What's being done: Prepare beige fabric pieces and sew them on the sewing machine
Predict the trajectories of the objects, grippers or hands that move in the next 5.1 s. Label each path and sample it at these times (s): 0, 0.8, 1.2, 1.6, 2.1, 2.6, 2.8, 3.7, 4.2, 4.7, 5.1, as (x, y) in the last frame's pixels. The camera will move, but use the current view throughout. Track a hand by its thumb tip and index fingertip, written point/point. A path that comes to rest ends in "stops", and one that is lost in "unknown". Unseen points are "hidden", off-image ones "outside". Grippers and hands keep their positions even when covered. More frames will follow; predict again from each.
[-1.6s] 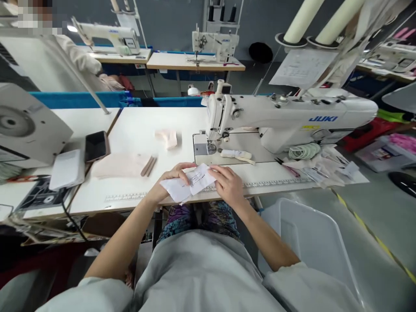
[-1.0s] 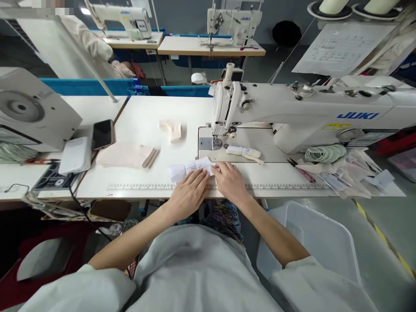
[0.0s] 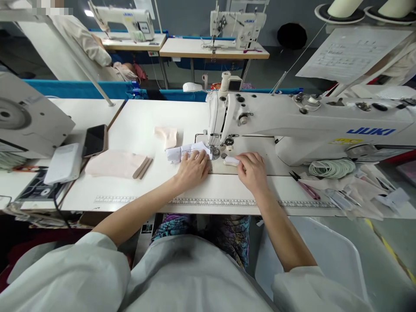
bundle of cream fabric pieces: (237, 162) (238, 163) (238, 163) (239, 163) (238, 163) (238, 165) (243, 160) (252, 159) (256, 161) (249, 164) (204, 194)
stack of small pale pink fabric pieces: (168, 136) (168, 136) (168, 136) (168, 136) (170, 138) (155, 140) (153, 140) (150, 136) stops
small folded white paper label: (233, 161) (234, 162) (234, 162) (234, 162) (234, 162) (234, 163) (239, 158) hidden hidden (255, 164) (204, 183)
left hand: (208, 166)/(208, 155) (208, 164)/(208, 154) (209, 163)/(209, 154) (205, 159)/(205, 149) (176, 133)/(170, 130) (159, 134)/(158, 128) (156, 135)/(156, 126) (193, 173)/(199, 163) (191, 174)/(199, 164) (205, 184)/(210, 175) (216, 185)/(220, 184)
right hand: (241, 162)/(234, 160) (244, 162)/(237, 160) (246, 162)/(238, 159) (247, 162)/(240, 160) (244, 161)/(239, 160) (233, 167)/(235, 157) (244, 162)/(244, 157) (218, 152)/(216, 150) (230, 150)/(226, 147) (248, 165)/(247, 165) (214, 196)/(211, 192)

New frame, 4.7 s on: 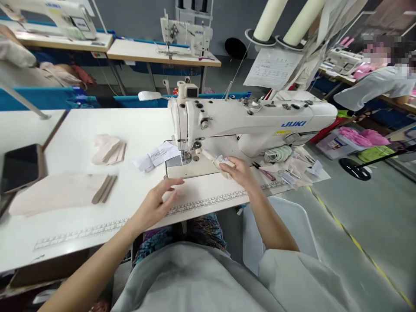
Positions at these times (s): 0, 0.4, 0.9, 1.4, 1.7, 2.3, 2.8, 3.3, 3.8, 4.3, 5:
bundle of cream fabric pieces: (219, 162) (182, 200) (187, 210) (193, 206) (190, 210) (201, 197) (205, 184) (203, 184) (199, 182) (197, 181) (194, 181)
small folded white paper label: (224, 161) (181, 188) (188, 199) (198, 197) (197, 203) (206, 192) (208, 183) (207, 184) (202, 182) (201, 184) (200, 185)
thin rubber band: hidden hidden hidden (202, 195) (201, 201) (257, 187) (282, 156) hidden hidden hidden hidden
left hand: (182, 190)/(185, 179) (192, 189)/(196, 187) (195, 213)/(194, 202) (199, 206)/(199, 197) (196, 211)/(198, 206) (211, 188)/(209, 191) (213, 179)/(213, 182) (210, 177)/(209, 178) (204, 171)/(205, 177) (206, 172)/(205, 177) (198, 169)/(203, 174)
right hand: (219, 164)/(218, 163) (192, 200)/(188, 196) (193, 200)/(190, 206) (206, 196)/(203, 199) (206, 200)/(208, 203) (259, 182)/(258, 187) (283, 155)/(281, 156) (216, 186)/(215, 185) (208, 188)/(201, 182) (209, 186)/(205, 188) (208, 188)/(201, 186)

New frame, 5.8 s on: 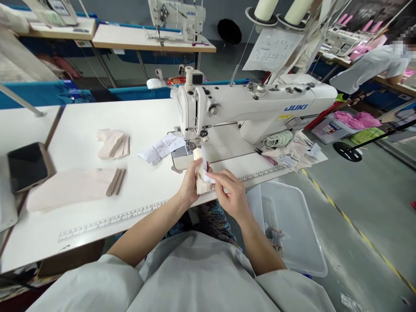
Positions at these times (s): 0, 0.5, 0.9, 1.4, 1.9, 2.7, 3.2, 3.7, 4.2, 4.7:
bundle of cream fabric pieces: (201, 171) (224, 181) (255, 183) (236, 166) (237, 158) (214, 178) (208, 192) (205, 199) (247, 185) (247, 188)
small folded white paper label: (206, 171) (221, 179) (262, 185) hidden hidden hidden hidden hidden hidden hidden
tan pattern piece: hidden hidden hidden hidden hidden (211, 180) (210, 176) (209, 185) (248, 206) hidden
left hand: (203, 158)/(208, 165) (214, 170)/(221, 171) (232, 173)/(240, 174) (224, 157)/(225, 154) (221, 156)/(223, 151) (211, 171)/(213, 162) (209, 178)/(213, 179) (206, 181)/(211, 181) (233, 174)/(226, 173) (234, 182)/(226, 186)
right hand: (218, 180)/(206, 174) (231, 188)/(221, 181) (268, 210)/(266, 200) (247, 185)/(245, 185) (253, 185)/(249, 190) (216, 186)/(215, 187) (219, 189)/(223, 189) (220, 197)/(221, 197) (252, 214)/(246, 219) unknown

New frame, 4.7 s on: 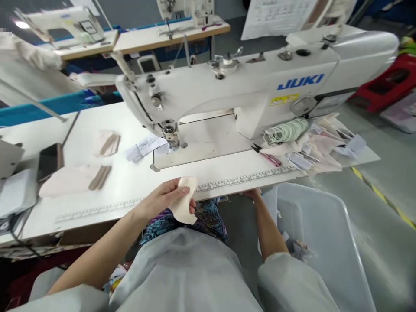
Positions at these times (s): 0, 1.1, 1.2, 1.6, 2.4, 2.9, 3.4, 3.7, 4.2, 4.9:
bundle of cream fabric pieces: (184, 200) (184, 173) (192, 168) (215, 141) (217, 142) (212, 131) (209, 140) stops
left hand: (192, 189)/(192, 191) (180, 168)/(182, 173) (189, 161)/(188, 167) (216, 130)/(214, 129) (213, 131)/(215, 134) (210, 132)/(210, 130) (192, 174)/(198, 163) (94, 161)/(104, 158) (104, 151)/(104, 150) (101, 149)/(106, 151)

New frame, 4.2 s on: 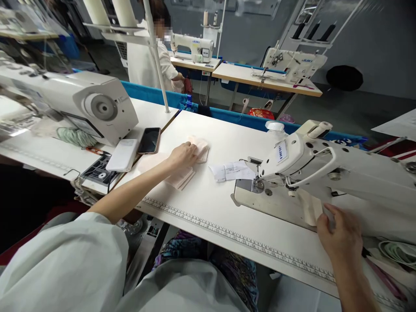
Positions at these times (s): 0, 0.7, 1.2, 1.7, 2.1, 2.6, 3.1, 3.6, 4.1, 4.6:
single sheer pale pink fabric piece: hidden (196, 153) (195, 155) (192, 156) (211, 200) (211, 206) (207, 204) (207, 204) (211, 219) (220, 215)
left hand: (196, 155)/(194, 153) (195, 153)/(196, 155) (198, 154)/(198, 154) (197, 146)/(195, 148) (211, 197)/(213, 197) (203, 223)/(212, 209) (195, 204)/(198, 189) (212, 242)/(219, 221) (206, 241)/(214, 239) (225, 202)/(222, 206)
right hand: (324, 213)/(323, 204) (328, 215)/(325, 207) (329, 216)/(325, 208) (330, 218)/(327, 208) (331, 220)/(326, 211) (257, 223)/(246, 213) (221, 225)/(213, 214) (225, 210)/(213, 198) (231, 226)/(219, 214) (251, 233)/(241, 222)

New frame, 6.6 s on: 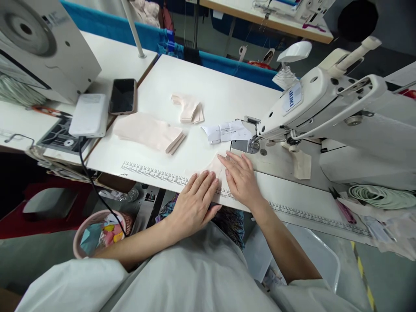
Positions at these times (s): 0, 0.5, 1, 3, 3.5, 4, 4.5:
single sheer pale pink fabric piece: (216, 168) (215, 167) (222, 162) (246, 164) hidden hidden hidden
right hand: (229, 171)/(217, 156) (228, 169)/(218, 154) (254, 190)/(247, 180) (277, 173)/(266, 165) (223, 154)/(215, 145) (210, 143)/(203, 134) (214, 142)/(206, 134)

